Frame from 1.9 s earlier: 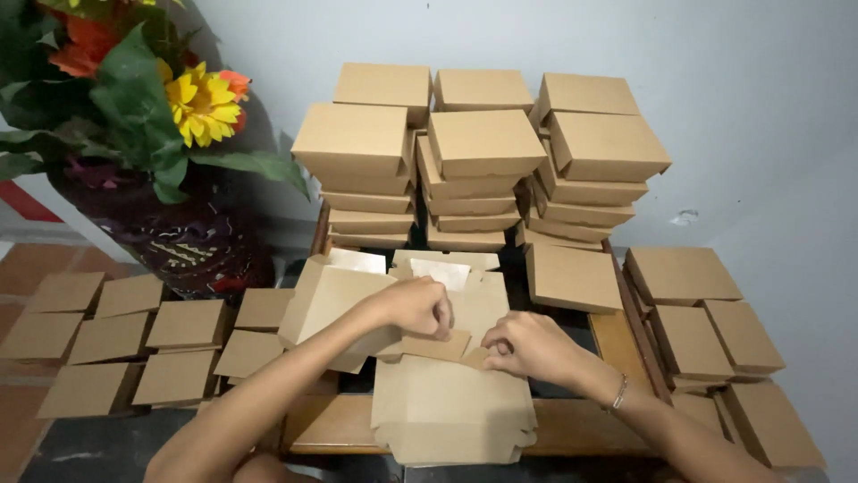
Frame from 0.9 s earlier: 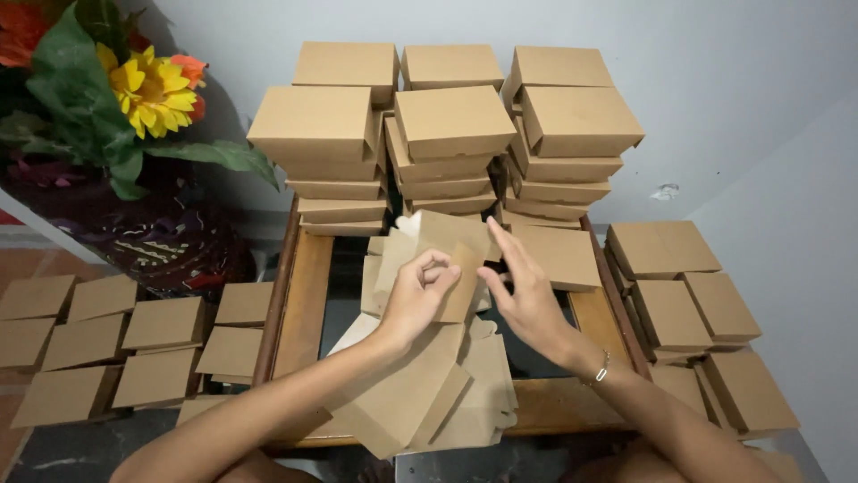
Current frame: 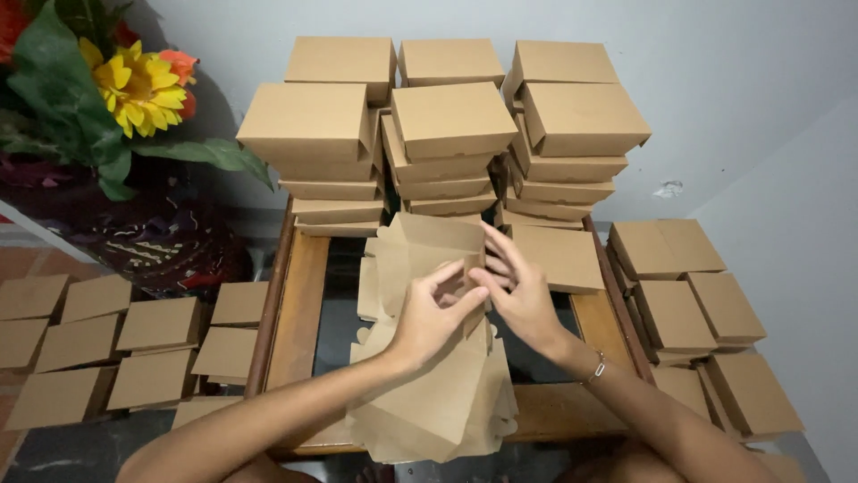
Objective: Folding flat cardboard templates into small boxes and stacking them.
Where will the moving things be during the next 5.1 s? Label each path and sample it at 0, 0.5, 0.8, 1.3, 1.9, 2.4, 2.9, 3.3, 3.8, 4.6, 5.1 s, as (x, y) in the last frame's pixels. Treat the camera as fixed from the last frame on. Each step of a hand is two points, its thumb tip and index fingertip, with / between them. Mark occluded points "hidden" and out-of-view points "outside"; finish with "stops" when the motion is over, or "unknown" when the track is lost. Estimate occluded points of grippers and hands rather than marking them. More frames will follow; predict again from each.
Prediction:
brown cardboard box template: (429, 325) (431, 324) (435, 325) (444, 325) (406, 268) (402, 265) (408, 253) (432, 254) (462, 264) (468, 265) (471, 261)
left hand: (495, 293)/(477, 263) (470, 279)/(471, 257) (466, 279)/(471, 263) (467, 274)/(476, 278) (467, 281)/(478, 266) (458, 283)/(471, 278) (463, 292)/(467, 297) (479, 284)/(482, 301) (483, 284)/(493, 262) (484, 278)/(482, 265) (482, 273)/(481, 265)
right hand: (474, 272)/(483, 218) (500, 250)/(502, 229) (485, 267)/(480, 256) (485, 273)/(473, 266) (469, 286)/(473, 254) (477, 282)/(476, 255) (465, 297)/(477, 261) (470, 282)/(490, 266) (491, 272)/(508, 267) (492, 271)/(507, 264) (496, 269)/(511, 270)

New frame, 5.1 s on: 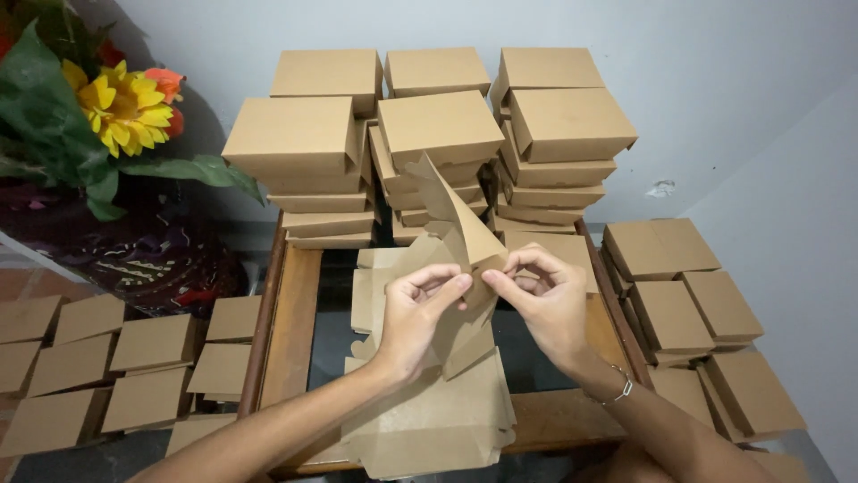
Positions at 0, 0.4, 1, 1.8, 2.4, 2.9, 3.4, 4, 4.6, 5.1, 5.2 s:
brown cardboard box template: (459, 268) (455, 261) (455, 263) (467, 268) (460, 293) (460, 298) (459, 303) (458, 308) (447, 315) (438, 310) (430, 311)
left hand: (470, 280)/(469, 272) (470, 277)/(471, 270) (470, 277)/(473, 270) (469, 283)/(468, 262) (456, 280)/(459, 272) (453, 279)/(462, 274) (457, 283)/(465, 274) (462, 285)/(468, 274) (466, 296)/(474, 287) (480, 302)/(489, 296) (478, 303)/(489, 298)
right hand: (484, 276)/(499, 276) (485, 273)/(502, 274) (488, 270)/(503, 271) (486, 270)/(511, 227) (495, 270)/(491, 245) (490, 273)/(486, 251) (482, 282)/(484, 265) (488, 279)/(485, 265) (483, 289)/(483, 273) (484, 295)/(484, 280) (483, 294)/(483, 280)

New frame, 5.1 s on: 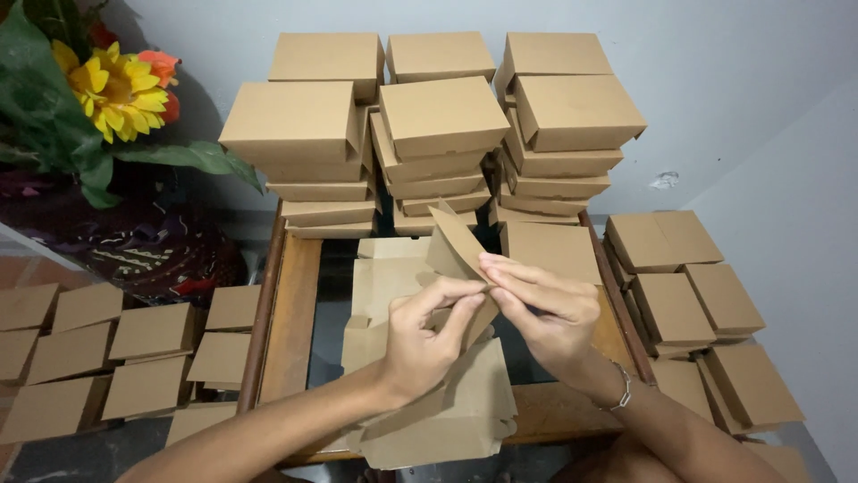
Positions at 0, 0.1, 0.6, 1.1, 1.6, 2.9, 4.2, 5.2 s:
brown cardboard box template: (440, 302) (431, 302) (397, 291) (390, 296) (382, 282) (384, 275) (417, 266) (410, 253)
left hand: (483, 294)/(492, 288) (480, 295)/(492, 290) (499, 327)/(509, 322) (481, 311)/(487, 305) (452, 247)/(467, 264) (465, 264)/(464, 256) (463, 269)/(466, 264) (482, 275)/(480, 289)
right hand: (487, 287)/(487, 271) (486, 286)/(486, 272) (492, 287)/(484, 276) (487, 267)/(485, 234) (476, 270)/(471, 244) (502, 262)/(487, 240) (477, 269)/(479, 245) (484, 270)/(497, 259)

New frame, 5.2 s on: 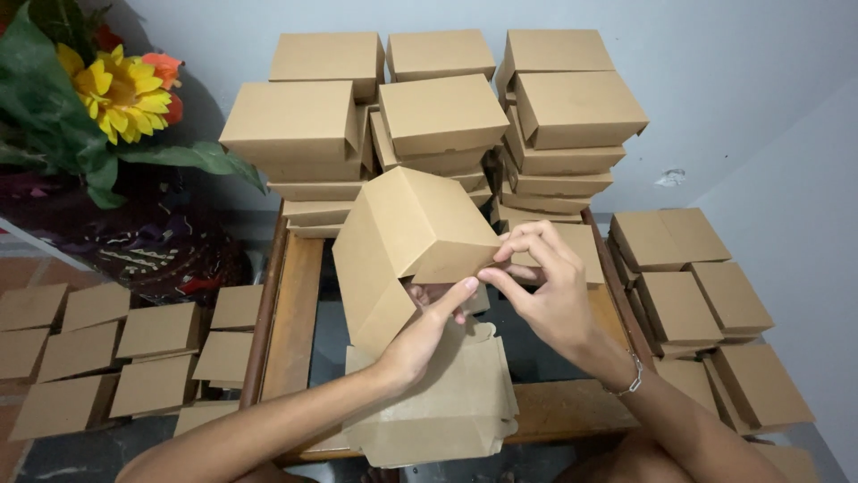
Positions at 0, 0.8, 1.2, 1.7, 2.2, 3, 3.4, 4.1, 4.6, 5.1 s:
brown cardboard box template: (409, 252) (416, 249) (416, 249) (416, 249) (416, 250) (427, 270) (399, 266) (398, 267) (396, 268) (407, 265)
left hand: (481, 274)/(480, 288) (477, 275)/(476, 291) (479, 274)/(469, 288) (480, 275)/(473, 289) (478, 279)/(472, 289) (456, 271)/(449, 252) (451, 261)/(466, 256) (450, 266)/(465, 259) (447, 270)/(458, 258) (446, 261)/(462, 272)
right hand: (484, 269)/(497, 258) (484, 267)/(501, 260) (486, 265)/(503, 262) (487, 264)/(505, 260) (489, 263)/(507, 260) (491, 267)/(489, 242) (480, 282)/(485, 230) (474, 291)/(474, 262) (466, 298)/(474, 249) (464, 299)/(459, 288)

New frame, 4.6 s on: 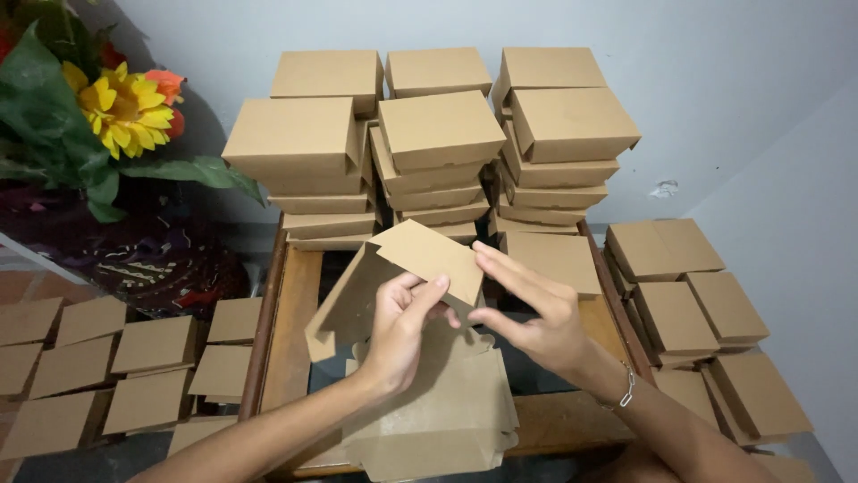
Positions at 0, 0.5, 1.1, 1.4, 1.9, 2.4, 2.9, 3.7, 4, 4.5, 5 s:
brown cardboard box template: (395, 278) (406, 275) (419, 264) (418, 264) (403, 285) (393, 299) (397, 297) (408, 276) (413, 269) (424, 282) (430, 274)
left hand: (445, 279)/(456, 268) (444, 271)/(460, 281) (449, 296)/(462, 305) (453, 308)/(459, 312) (465, 310)/(476, 307) (439, 316)/(465, 295) (432, 312)/(458, 291) (441, 332)/(445, 320) (438, 331)/(451, 322) (459, 338)/(467, 326) (468, 328)/(476, 307)
right hand: (464, 307)/(471, 259) (462, 308)/(457, 297) (472, 316)/(479, 256) (478, 307)/(486, 271) (474, 318)/(477, 307) (471, 301)/(473, 271) (474, 304)/(468, 282) (486, 294)/(480, 261) (493, 291)/(484, 259) (505, 283)/(498, 249) (511, 274)/(511, 248)

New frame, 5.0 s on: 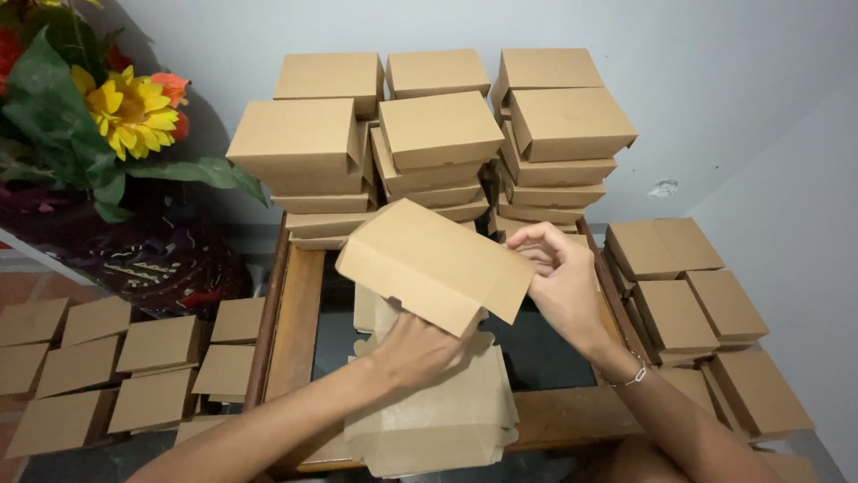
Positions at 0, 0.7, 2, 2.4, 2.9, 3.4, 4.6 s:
brown cardboard box template: (429, 271) (451, 299) (377, 274) (370, 269) (381, 260) (393, 260) (426, 248)
left hand: (467, 324)/(475, 303) (471, 296)/(475, 275) (453, 324)/(449, 284) (404, 348)/(401, 318) (426, 318)/(425, 291) (452, 296)/(457, 279) (468, 274)/(458, 276)
right hand: (509, 270)/(508, 245) (469, 274)/(461, 264) (455, 288)/(465, 268) (450, 288)/(465, 252) (447, 287)/(468, 266) (459, 275)/(477, 267) (472, 265)/(486, 261)

